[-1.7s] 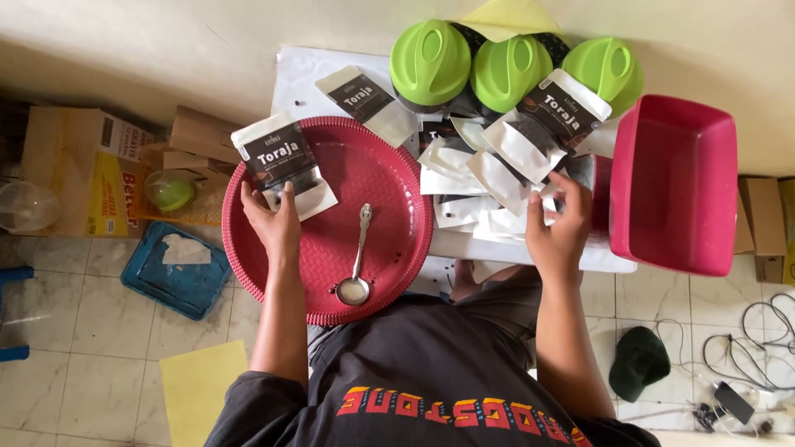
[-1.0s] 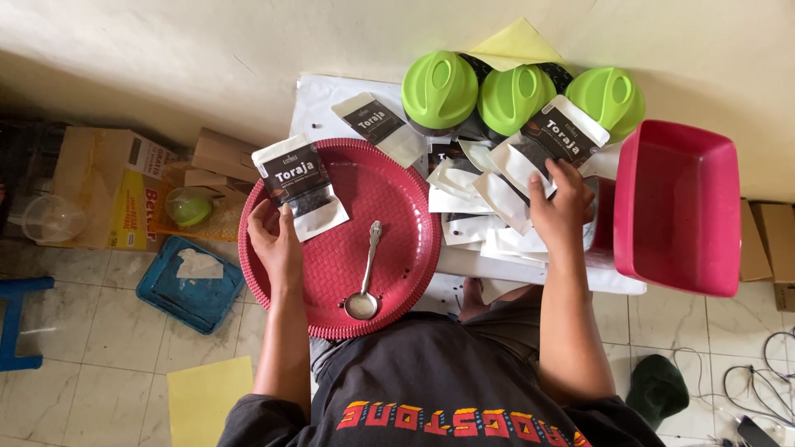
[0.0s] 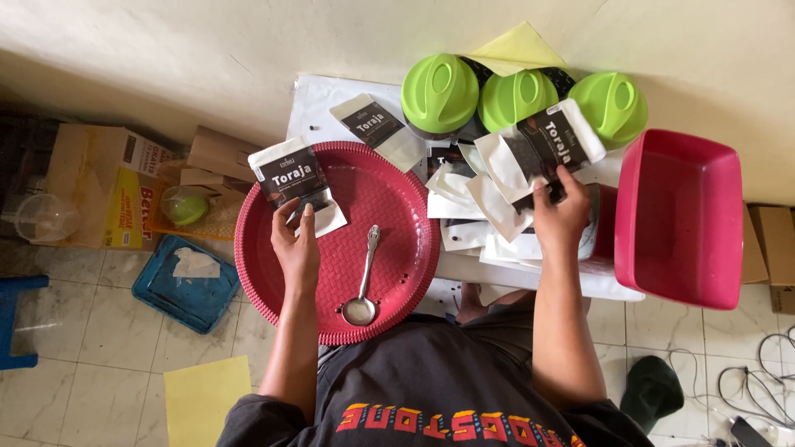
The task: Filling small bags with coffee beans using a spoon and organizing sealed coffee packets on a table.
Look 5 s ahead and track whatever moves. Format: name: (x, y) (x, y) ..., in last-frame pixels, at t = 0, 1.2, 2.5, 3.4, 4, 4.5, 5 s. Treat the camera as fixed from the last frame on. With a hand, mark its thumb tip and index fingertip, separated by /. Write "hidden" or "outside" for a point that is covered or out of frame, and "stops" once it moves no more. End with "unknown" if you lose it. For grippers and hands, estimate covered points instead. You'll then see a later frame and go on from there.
black and white Toraja coffee pouch: (539, 149) (457, 274) (448, 268) (442, 287) (438, 273) (436, 274) (411, 272)
left hand: (311, 207)/(297, 198) (449, 278)/(444, 259) (430, 263)/(425, 266) (447, 287)/(432, 286) (412, 274)/(404, 284) (406, 261)/(388, 270) (403, 259)/(396, 256)
right hand: (538, 185)/(560, 169) (469, 255)/(468, 240) (472, 255)/(471, 261) (434, 278)/(434, 284) (469, 265)/(469, 278) (440, 272)/(442, 276) (416, 294)/(421, 265)

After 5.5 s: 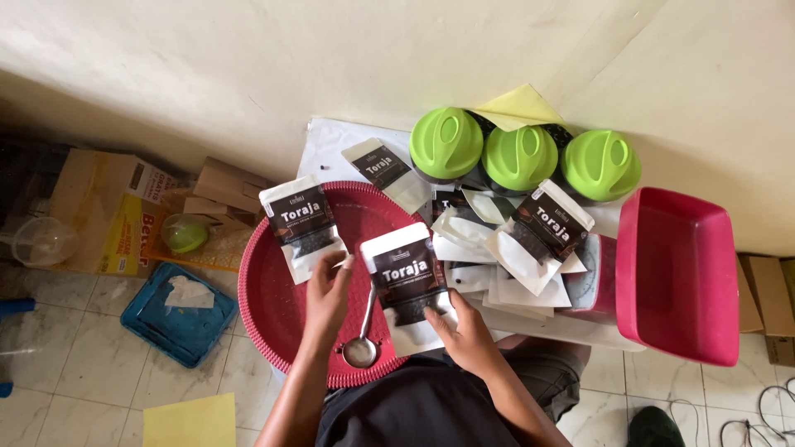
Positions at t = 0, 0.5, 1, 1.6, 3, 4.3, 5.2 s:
black and white Toraja coffee pouch: (303, 227) (311, 217) (318, 217) stops
black and white Toraja coffee pouch: (409, 288) (383, 213) stops
black and white Toraja coffee pouch: (540, 236) (540, 236) (540, 236) (540, 236) (559, 224) (426, 300) (454, 329)
left hand: (349, 259)/(350, 254) (354, 257)/(332, 246) (359, 270)/(342, 254) (356, 270)/(347, 258) (411, 282)/(409, 272) (419, 274)/(417, 263) (457, 321)/(446, 317)
right hand: (428, 312)/(428, 297) (402, 246)/(417, 218) (383, 301)/(387, 278) (405, 313)/(405, 281) (515, 273)/(538, 255) (466, 310)/(470, 300) (443, 309)/(452, 324)

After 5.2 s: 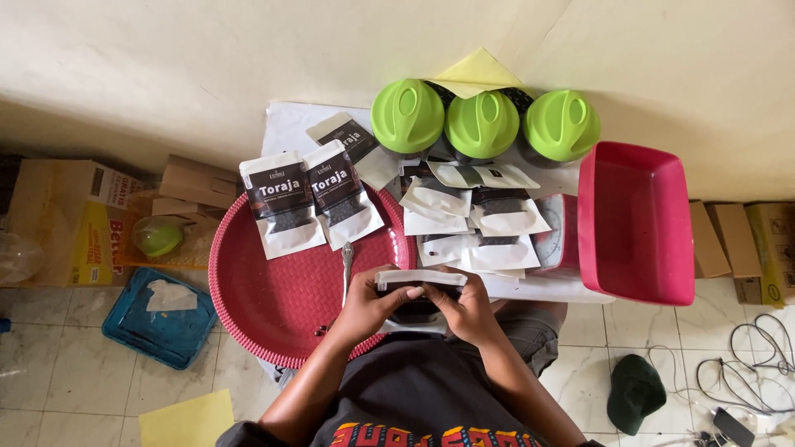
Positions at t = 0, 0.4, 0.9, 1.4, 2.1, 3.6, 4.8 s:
black and white Toraja coffee pouch: (420, 298) (415, 303) (414, 300) (407, 292) (413, 304) (405, 287) (306, 239)
left hand: (427, 292)/(416, 289) (417, 291)/(410, 296) (416, 288)/(407, 292) (389, 283)/(379, 290) (411, 298)/(398, 299) (381, 276)/(374, 275) (298, 233)/(289, 235)
right hand: (409, 280)/(421, 294) (415, 283)/(416, 293) (424, 276)/(422, 289) (433, 272)/(437, 282) (407, 290)/(416, 296) (441, 267)/(442, 276) (466, 255)/(459, 259)

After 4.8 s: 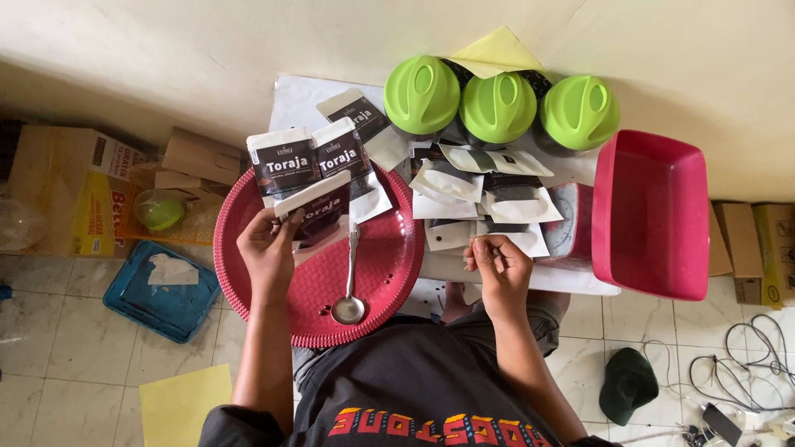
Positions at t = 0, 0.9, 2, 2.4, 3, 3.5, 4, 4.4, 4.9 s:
black and white Toraja coffee pouch: (317, 217) (294, 200) (299, 215) stops
white coffee pouch with small label: (496, 160) (496, 160) (496, 160) (495, 166) (437, 207) (440, 227) (419, 220) (464, 280) (433, 284)
left hand: (308, 211)/(298, 212) (265, 188)/(247, 176) (281, 203)/(256, 185) (289, 210)/(272, 193) (417, 250)/(404, 203) (362, 222)/(368, 204) (341, 226)/(345, 210) (404, 262)/(389, 214) (434, 282)/(429, 276)
right hand: (478, 241)/(470, 245) (498, 245)/(509, 233) (451, 190)/(472, 164) (463, 184)/(469, 177) (403, 279)/(401, 250) (417, 274)/(407, 249) (460, 252)/(466, 252) (462, 265)/(468, 269) (445, 268)/(444, 283)

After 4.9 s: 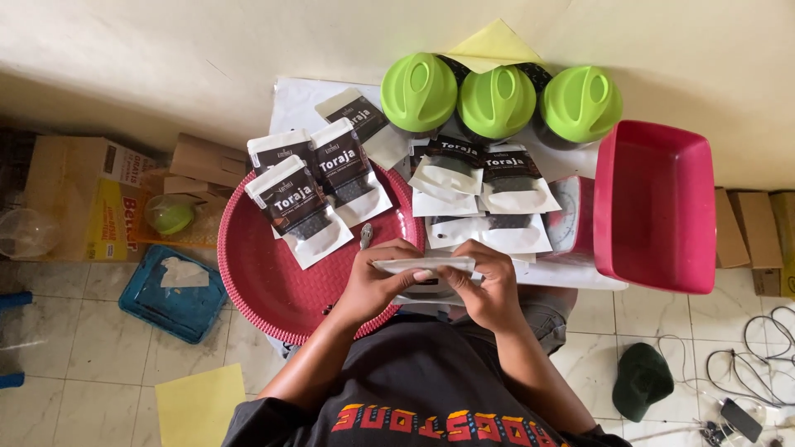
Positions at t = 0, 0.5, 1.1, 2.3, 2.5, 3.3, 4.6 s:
white coffee pouch with small label: (425, 277) (415, 270) (405, 273) (395, 261) (400, 257) (443, 209) (370, 199)
left hand: (430, 276)/(425, 269) (424, 263)/(421, 266) (412, 260)/(408, 267) (399, 265)/(396, 260) (413, 277)/(407, 264) (421, 262)/(414, 245) (392, 237)/(394, 230)
right hand: (440, 261)/(440, 276) (434, 255)/(434, 273) (413, 273)/(420, 279) (428, 248)/(444, 281) (437, 244)/(448, 278) (454, 244)/(461, 247) (518, 219)/(523, 206)

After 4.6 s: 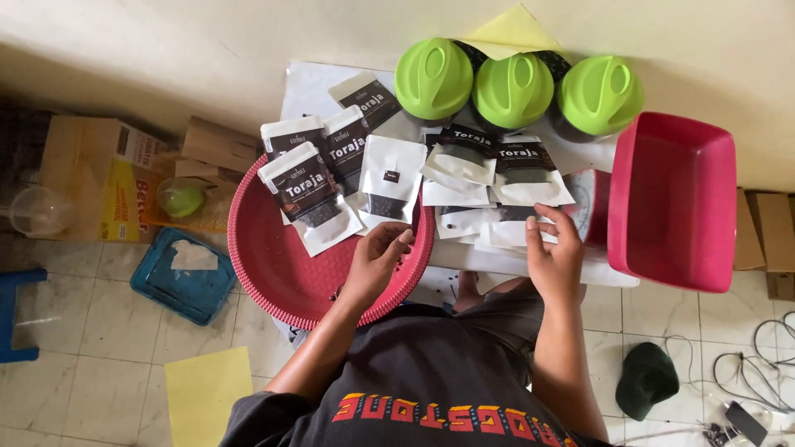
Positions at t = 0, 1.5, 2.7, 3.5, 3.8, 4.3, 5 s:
black and white Toraja coffee pouch: hidden (420, 253) (442, 277) (444, 278) (445, 277) (449, 268) (439, 257)
left hand: (409, 233)/(411, 228) (396, 216)/(396, 212) (435, 265)/(425, 270) (436, 276)/(430, 273) (438, 274)/(435, 271) (441, 269)/(427, 273) (428, 256)/(411, 265)
right hand: (533, 221)/(538, 208) (466, 277)/(477, 307) (439, 256)/(443, 269) (441, 261)/(445, 267) (443, 261)/(448, 268) (450, 256)/(458, 260) (458, 242)/(458, 248)

